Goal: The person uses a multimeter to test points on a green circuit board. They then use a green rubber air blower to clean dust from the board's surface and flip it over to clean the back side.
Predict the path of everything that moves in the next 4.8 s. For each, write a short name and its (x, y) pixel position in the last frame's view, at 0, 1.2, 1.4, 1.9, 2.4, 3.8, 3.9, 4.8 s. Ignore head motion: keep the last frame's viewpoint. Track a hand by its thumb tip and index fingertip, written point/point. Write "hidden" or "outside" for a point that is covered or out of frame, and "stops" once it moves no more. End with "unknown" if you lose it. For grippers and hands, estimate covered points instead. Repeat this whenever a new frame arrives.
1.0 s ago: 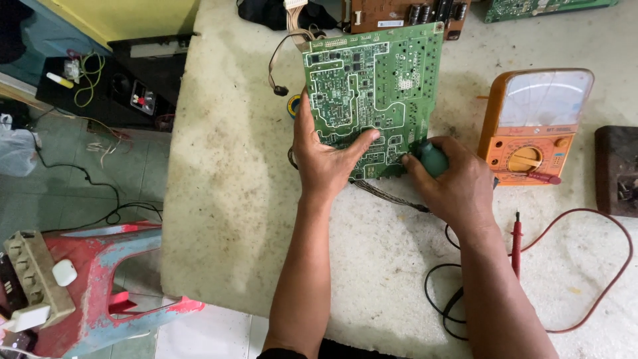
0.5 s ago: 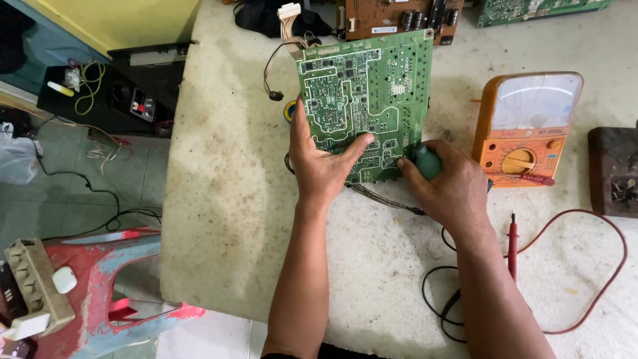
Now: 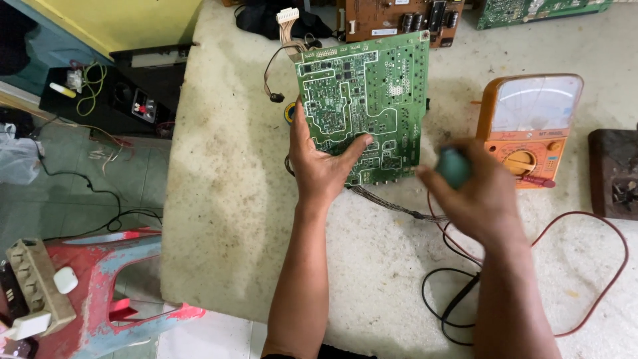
green rubber air blower: (453, 167) (448, 144) (444, 130) (453, 135) (442, 129) (425, 146) (416, 145) (512, 130)
left hand: (366, 145)/(301, 102) (361, 137)/(299, 102) (361, 139)/(299, 102) (362, 139)/(300, 103) (363, 138)/(300, 102) (362, 138)/(297, 102) (358, 136)/(299, 103) (317, 127)/(301, 101)
right hand: (421, 174)/(442, 147) (424, 139)/(451, 132) (417, 128)/(451, 117) (429, 139)/(455, 117) (414, 131)/(448, 101) (400, 146)/(423, 133) (392, 153)/(417, 123) (487, 100)/(549, 44)

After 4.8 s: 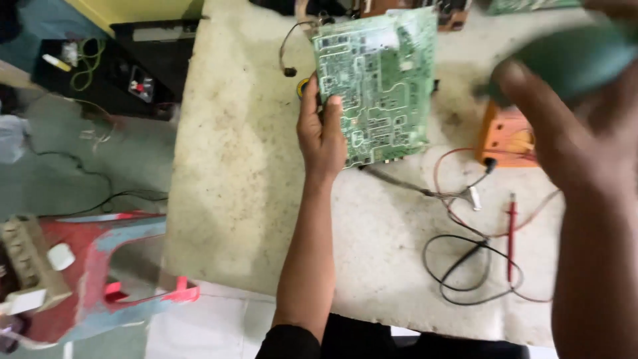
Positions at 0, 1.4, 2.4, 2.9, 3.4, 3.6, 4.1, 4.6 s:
green circuit board: (375, 88) (389, 207) (391, 218) stops
green rubber air blower: (563, 62) outside outside outside outside outside outside outside
red multimeter probe: (510, 235) outside outside outside outside outside (634, 319) outside
black multimeter probe: (466, 257) (466, 257) (473, 268) (469, 271) outside outside outside hidden
left hand: (334, 99)/(317, 74) (382, 239)/(344, 223) (474, 300)/(485, 287) (473, 293)/(467, 281) outside outside outside unknown
right hand: (510, 67)/(572, 13) outside outside outside outside outside (585, 323)/(619, 273) outside

